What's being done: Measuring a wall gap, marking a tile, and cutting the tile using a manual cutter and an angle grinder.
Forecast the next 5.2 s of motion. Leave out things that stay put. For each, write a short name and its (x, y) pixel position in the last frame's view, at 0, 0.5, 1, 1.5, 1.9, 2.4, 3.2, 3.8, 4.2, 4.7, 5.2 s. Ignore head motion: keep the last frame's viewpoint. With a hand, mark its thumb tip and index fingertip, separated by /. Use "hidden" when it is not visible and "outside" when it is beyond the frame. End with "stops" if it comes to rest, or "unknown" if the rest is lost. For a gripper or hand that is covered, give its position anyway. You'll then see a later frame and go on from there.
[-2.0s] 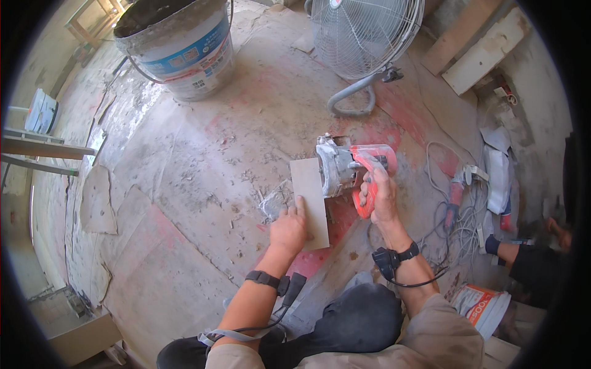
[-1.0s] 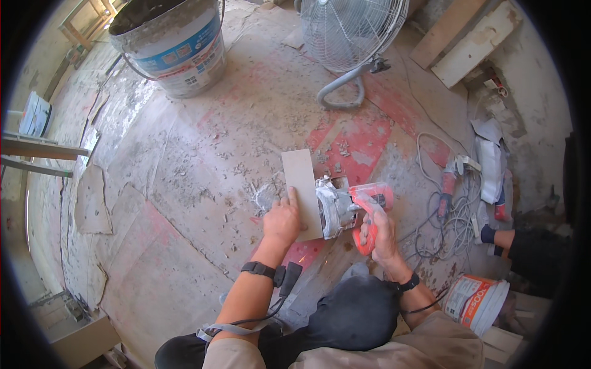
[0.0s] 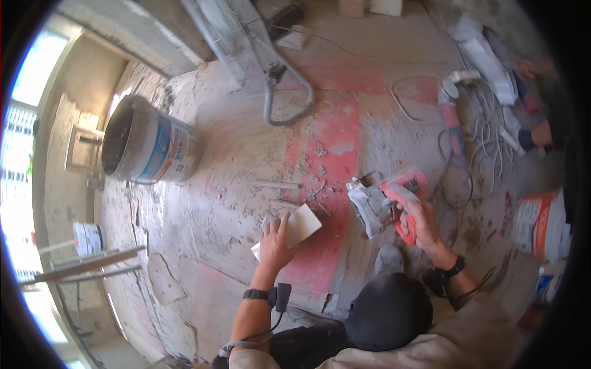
beige rectangular tile: (287, 232) (288, 238) (289, 238) (289, 237) (288, 238) (289, 237) (290, 237) (290, 237) (290, 237) (284, 242) (283, 252)
red and silver handheld power tile saw: (386, 201) (350, 196) (334, 194) (339, 197) (341, 206) (345, 208) (346, 207) (341, 202) (342, 198) (352, 201) (352, 208)
left hand: (302, 243)/(285, 214) (288, 243)/(291, 220) (292, 243)/(294, 220) (293, 242)/(296, 219) (293, 242)/(295, 220) (294, 240)/(295, 218) (297, 237)/(297, 217) (299, 236)/(298, 216) (299, 236)/(298, 215) (287, 255)/(286, 231) (282, 241)/(259, 246)
right hand: (412, 199)/(396, 193) (370, 199)/(356, 195) (358, 190)/(350, 199) (365, 197)/(351, 194) (367, 206)/(353, 202) (369, 207)/(355, 207) (370, 209)/(357, 200) (365, 202)/(357, 207) (363, 197)/(352, 192) (381, 190)/(364, 185) (380, 205)/(366, 209)

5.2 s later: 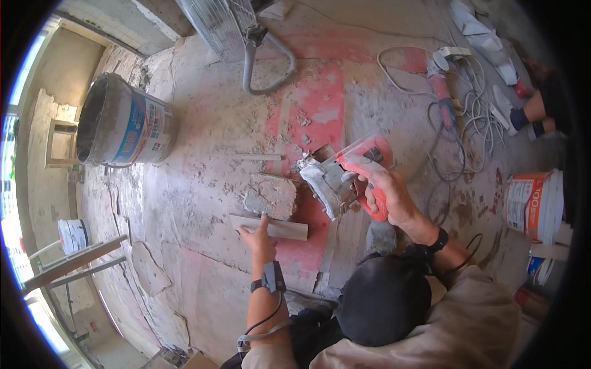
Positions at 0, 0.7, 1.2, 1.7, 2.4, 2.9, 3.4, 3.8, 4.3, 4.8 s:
beige rectangular tile: (269, 227) (274, 209) (280, 208) (281, 214) (279, 222) (277, 225) (276, 228) (276, 232) (274, 233) (273, 236)
red and silver handheld power tile saw: (344, 176) (310, 173) (223, 177) (210, 180) (196, 187) (191, 188) (188, 191) stops
left hand: (268, 215)/(244, 222) (286, 212)/(264, 209) (304, 211)/(274, 208) (301, 213)/(276, 212) (300, 223)/(276, 221) (300, 227)/(275, 224) (299, 231)/(273, 227) (298, 235)/(272, 230) (298, 238)/(271, 230) (297, 240)/(269, 233)
right hand: (375, 172)/(359, 177) (340, 157)/(319, 155) (227, 152)/(226, 156) (205, 161)/(224, 169) (188, 168)/(211, 176) (182, 169)/(206, 177) (177, 171)/(202, 179) (175, 170)/(203, 177) (172, 171)/(196, 179) (173, 171)/(196, 179)

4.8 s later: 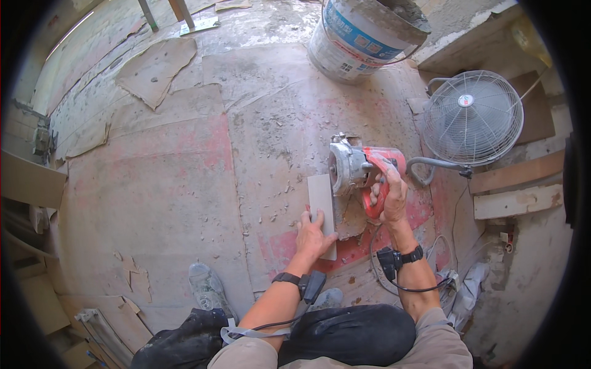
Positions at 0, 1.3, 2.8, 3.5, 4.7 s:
red and silver handheld power tile saw: (365, 167) (367, 178) (370, 190) (370, 195) (371, 206)
right hand: (393, 169)/(378, 173) (397, 179)/(380, 182) (400, 193)/(383, 196) (402, 197)/(386, 203) (402, 209)/(386, 212)

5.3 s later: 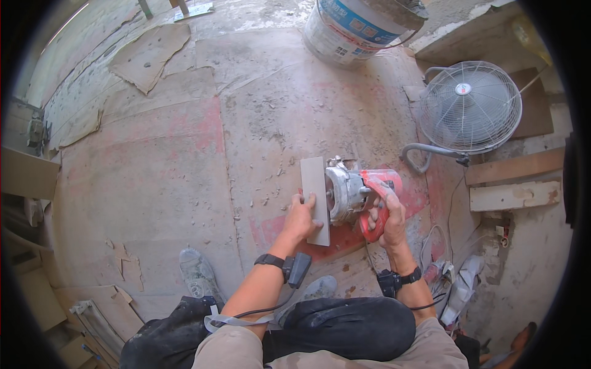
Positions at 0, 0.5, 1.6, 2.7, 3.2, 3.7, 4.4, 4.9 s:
red and silver handheld power tile saw: (362, 191) (362, 194) (363, 203) (363, 212) (364, 216) (363, 220) (363, 213) (361, 218)
left hand: (320, 225)/(312, 195) (319, 225)/(311, 195) (318, 222)/(312, 192) (317, 222)/(310, 191) (317, 221)/(310, 189) (317, 220)/(308, 190) (313, 239)/(312, 208) (315, 238)/(314, 207)
right hand: (391, 193)/(377, 199) (392, 198)/(378, 204) (392, 210)/(375, 201) (392, 221)/(373, 212) (393, 224)/(374, 222) (390, 230)/(373, 218) (392, 220)/(375, 221) (389, 226)/(373, 216)

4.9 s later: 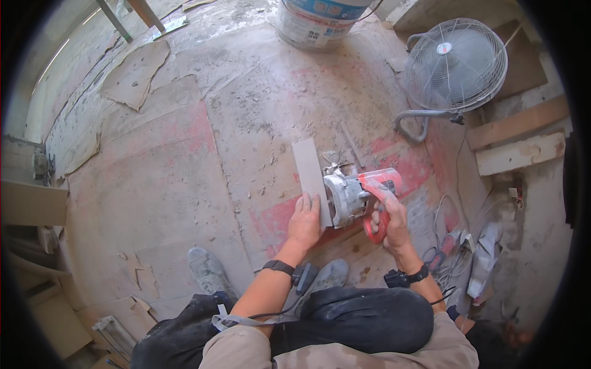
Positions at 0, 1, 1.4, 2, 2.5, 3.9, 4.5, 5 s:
red and silver handheld power tile saw: (360, 194) (361, 203) stops
right hand: (390, 197)/(373, 190) (390, 208)/(371, 202) (390, 211)/(372, 210) (386, 211)/(368, 205) (388, 217)/(371, 216) (386, 208)/(370, 199) (388, 212)/(370, 203) (389, 214)/(372, 206)

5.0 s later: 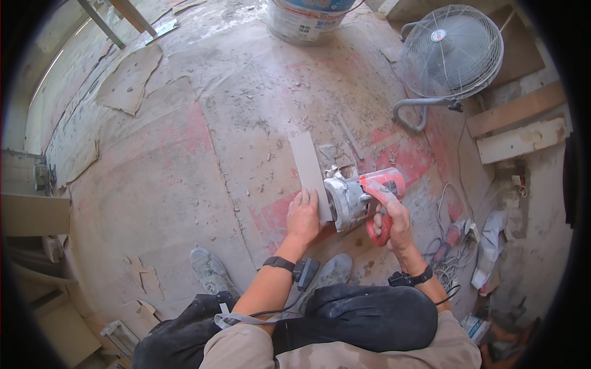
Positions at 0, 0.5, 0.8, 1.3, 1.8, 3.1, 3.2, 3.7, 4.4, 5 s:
red and silver handheld power tile saw: (362, 196) (363, 200) (363, 198) (363, 198) (360, 185) (359, 176) (358, 176) (357, 172) (355, 163) (354, 157)
right hand: (393, 201)/(374, 196) (393, 203)/(374, 194) (392, 202)/(373, 193) (389, 203)/(371, 194) (385, 196)/(369, 185) (389, 179)/(370, 176) (386, 180)/(367, 176) (382, 177)/(367, 182) (381, 165)/(364, 161) (379, 158)/(362, 158)

